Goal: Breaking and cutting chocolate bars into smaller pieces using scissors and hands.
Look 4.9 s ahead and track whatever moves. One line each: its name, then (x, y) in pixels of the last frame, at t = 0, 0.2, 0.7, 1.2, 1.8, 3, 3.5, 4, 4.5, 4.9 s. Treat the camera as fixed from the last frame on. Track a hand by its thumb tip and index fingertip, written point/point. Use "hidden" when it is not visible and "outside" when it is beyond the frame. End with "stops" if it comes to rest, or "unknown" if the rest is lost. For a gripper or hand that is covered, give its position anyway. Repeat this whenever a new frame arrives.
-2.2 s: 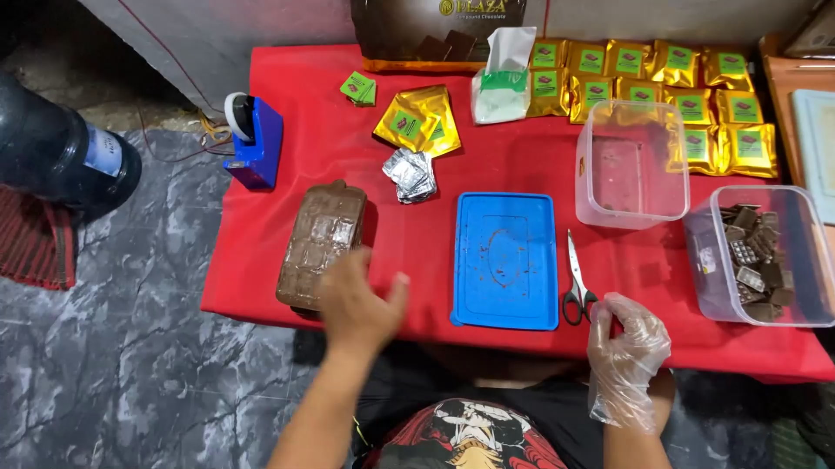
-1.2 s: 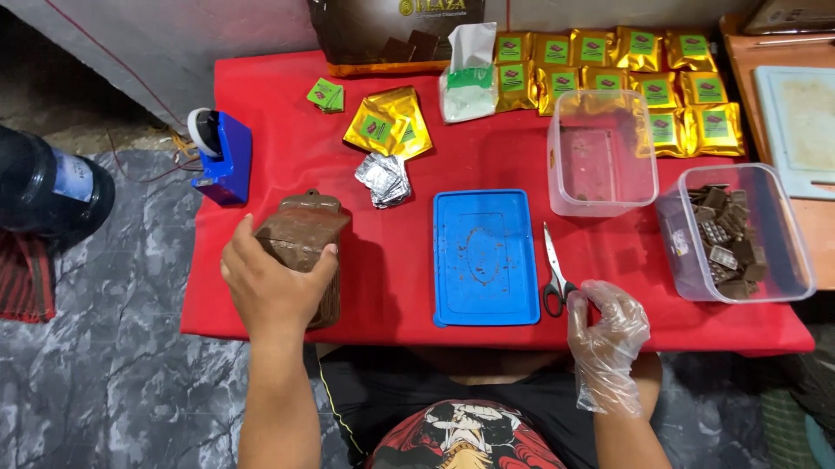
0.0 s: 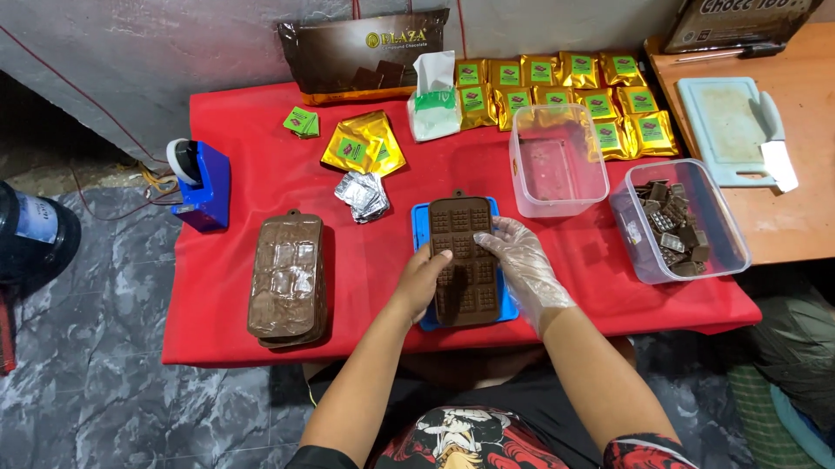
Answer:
left hand: (449, 249)/(453, 238) (450, 231)/(432, 221) (432, 225)/(434, 222) (438, 226)/(437, 214) (433, 225)/(435, 213) stops
right hand: (468, 235)/(479, 217) (464, 238)/(473, 218) (466, 220)/(467, 208) (473, 220)/(472, 202) (473, 222)/(474, 205) (467, 219)/(469, 207) (471, 219)/(472, 209) (466, 223)/(466, 214) stops

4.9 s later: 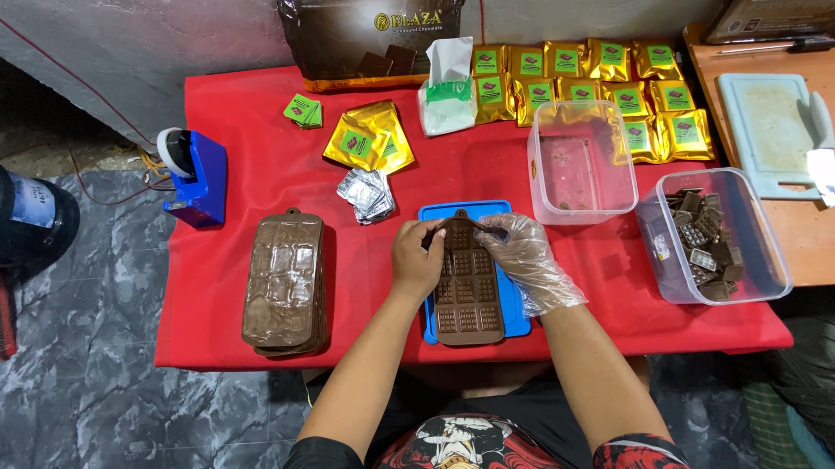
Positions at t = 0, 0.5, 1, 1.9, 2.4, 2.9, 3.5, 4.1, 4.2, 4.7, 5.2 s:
right hand: (470, 233)/(474, 222) (477, 233)/(476, 224) (483, 230)/(481, 223) (482, 232)/(482, 223) (481, 236)/(483, 225) (486, 238)/(484, 227) (488, 237)/(486, 227) (486, 235)/(482, 227) (486, 235)/(482, 229) (481, 238)/(479, 206) (470, 236)/(472, 224)

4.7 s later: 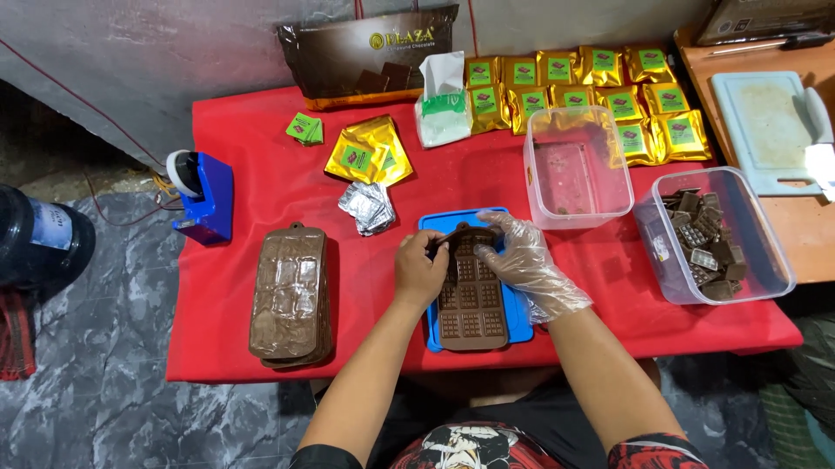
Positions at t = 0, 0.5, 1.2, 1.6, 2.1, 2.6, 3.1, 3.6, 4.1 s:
left hand: (443, 244)/(442, 237) (439, 249)/(445, 240) (440, 248)/(445, 244) (440, 253)/(444, 246) (450, 259)/(448, 249) (451, 261)/(450, 252) (450, 260)/(450, 252) (448, 258)/(448, 258) (444, 254)/(445, 245)
right hand: (480, 245)/(477, 214) (470, 244)/(471, 232) (466, 252)/(470, 241) (468, 252)/(470, 244) (472, 259)/(465, 254) (477, 257)/(463, 254) (500, 258)/(489, 243) (498, 262)/(491, 247) (496, 255)/(489, 243)

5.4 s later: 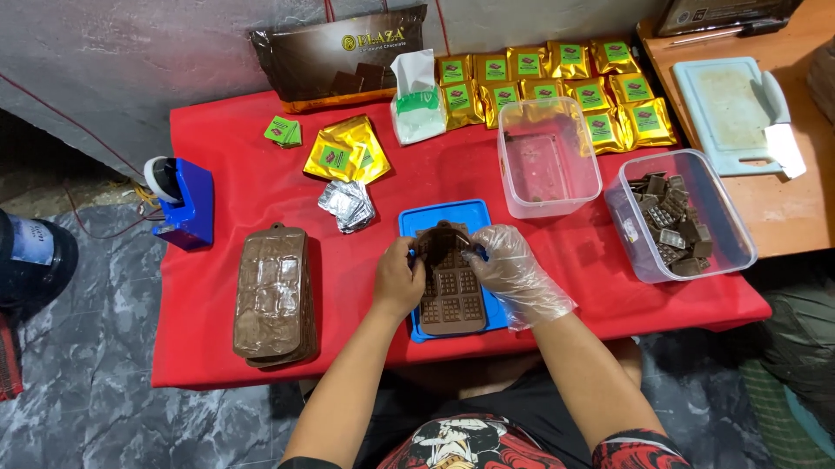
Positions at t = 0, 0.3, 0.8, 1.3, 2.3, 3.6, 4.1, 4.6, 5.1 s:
brown silicone chocolate mold: (450, 275) (449, 276) (454, 284) (452, 283) (454, 280) (447, 274) (447, 262) (406, 242) (393, 255)
left hand: (417, 258)/(420, 247) (416, 261)/(419, 246) (424, 274)/(422, 259) (434, 268)/(428, 257) (440, 268)/(432, 255) (428, 264)/(419, 243) (422, 254)/(418, 231) (404, 257)/(418, 232) (357, 251)/(398, 224)
right hand: (469, 253)/(467, 246) (472, 249)/(470, 245) (479, 254)/(461, 249) (463, 264)/(452, 250) (469, 267)/(453, 254) (446, 253)/(445, 247) (443, 248)/(459, 216) (411, 256)/(411, 221) (473, 265)/(476, 243)

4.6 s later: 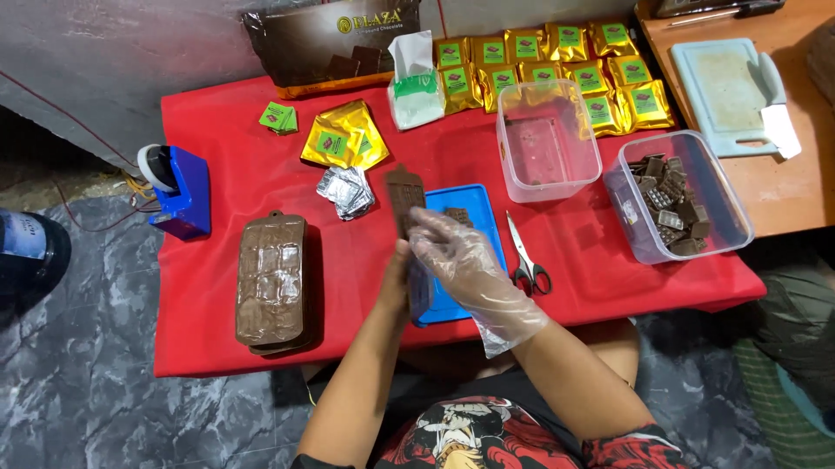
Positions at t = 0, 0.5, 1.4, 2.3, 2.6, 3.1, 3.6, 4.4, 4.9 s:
brown silicone chocolate mold: (410, 228) (396, 241) (452, 258) (453, 251) (454, 256) (455, 249) stops
left hand: (407, 244)/(420, 218) (360, 238)/(401, 211) (422, 256)/(423, 240) (417, 256)/(419, 244) (419, 253)/(422, 239) (426, 248)/(434, 234) (429, 249)/(435, 240) (425, 250)/(430, 234) (429, 245)/(430, 226)
right hand: (416, 242)/(415, 207) (477, 250)/(479, 228) (474, 250)/(474, 257) (477, 247)/(476, 250) (483, 244)/(482, 246) (483, 238)/(483, 241) (493, 242)/(488, 247) (479, 255)/(481, 244) (475, 248)/(473, 238)

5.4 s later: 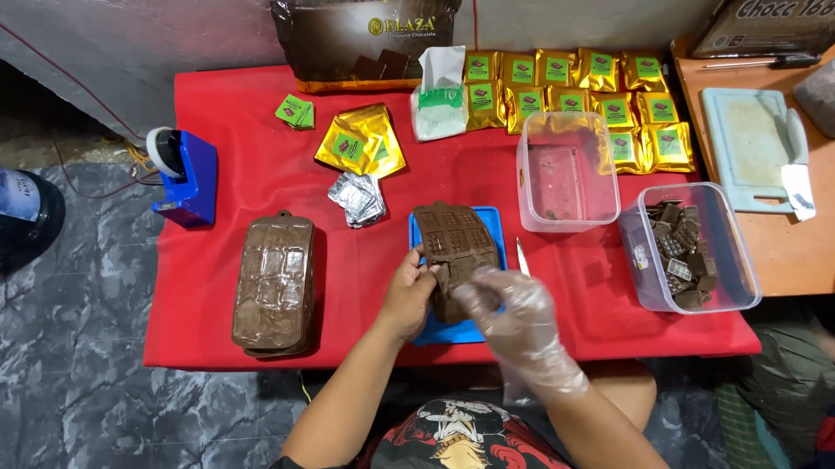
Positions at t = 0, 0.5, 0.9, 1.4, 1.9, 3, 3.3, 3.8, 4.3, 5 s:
brown silicone chocolate mold: (457, 258) (444, 258) (430, 238) (457, 263) (460, 267) (449, 262) (445, 262) (432, 253) (438, 252) (449, 257)
small chocolate bar piece: (442, 275) (474, 284) (465, 299) hidden hidden hidden hidden hidden hidden hidden
small chocolate bar piece: hidden hidden hidden hidden hidden (451, 271) (452, 270) (433, 257) (443, 262) (457, 278)
left hand: (444, 265)/(443, 241) (431, 269)/(422, 244) (415, 247)/(405, 228) (438, 262)/(430, 245) (443, 265)/(440, 247) (439, 267)/(431, 239) (443, 265)/(424, 234) (417, 254)/(412, 230) (427, 256)/(423, 233) (441, 263)/(440, 243)
right hand: (456, 291)/(466, 279) (470, 284)/(474, 279) (484, 307)/(485, 298) (488, 257)/(485, 265) (468, 264)/(476, 276) (473, 269)/(483, 267) (473, 265)/(475, 266) (488, 285)/(491, 291) (475, 273)/(482, 260) (460, 282)/(459, 270)

